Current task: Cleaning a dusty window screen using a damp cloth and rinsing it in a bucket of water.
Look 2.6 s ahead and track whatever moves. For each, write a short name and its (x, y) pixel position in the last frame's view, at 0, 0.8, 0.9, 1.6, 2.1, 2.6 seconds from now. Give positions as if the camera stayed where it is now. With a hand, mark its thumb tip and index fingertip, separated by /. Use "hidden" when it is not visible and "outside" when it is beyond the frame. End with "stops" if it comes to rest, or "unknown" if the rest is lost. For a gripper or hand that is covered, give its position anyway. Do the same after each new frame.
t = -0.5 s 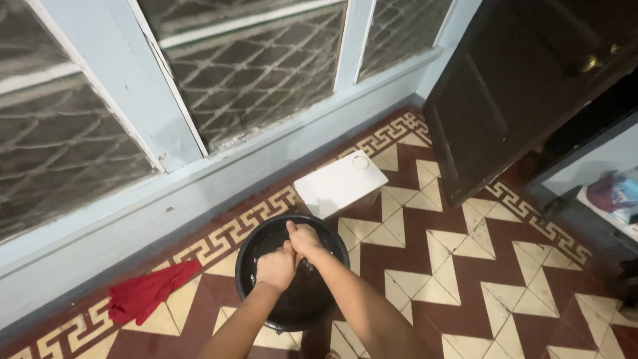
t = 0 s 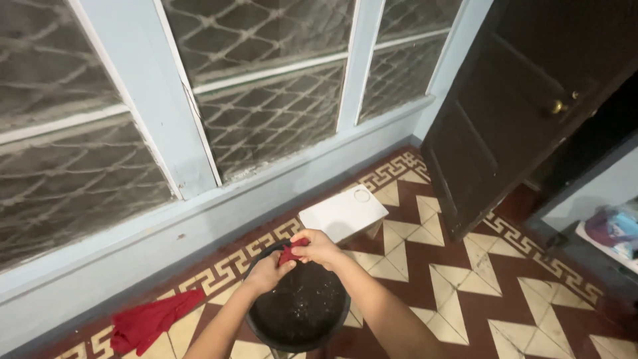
damp red cloth: (292, 253) (297, 255) (301, 256) (333, 280) (301, 349) outside
left hand: (294, 263)/(285, 258) (291, 279)/(281, 256) (285, 279)/(275, 260) (302, 286)/(311, 282) (272, 357)/(289, 352) outside
right hand: (293, 251)/(291, 242) (330, 219)/(328, 221) (342, 211)/(338, 214) (348, 213)/(344, 216) (297, 262)/(294, 262) outside

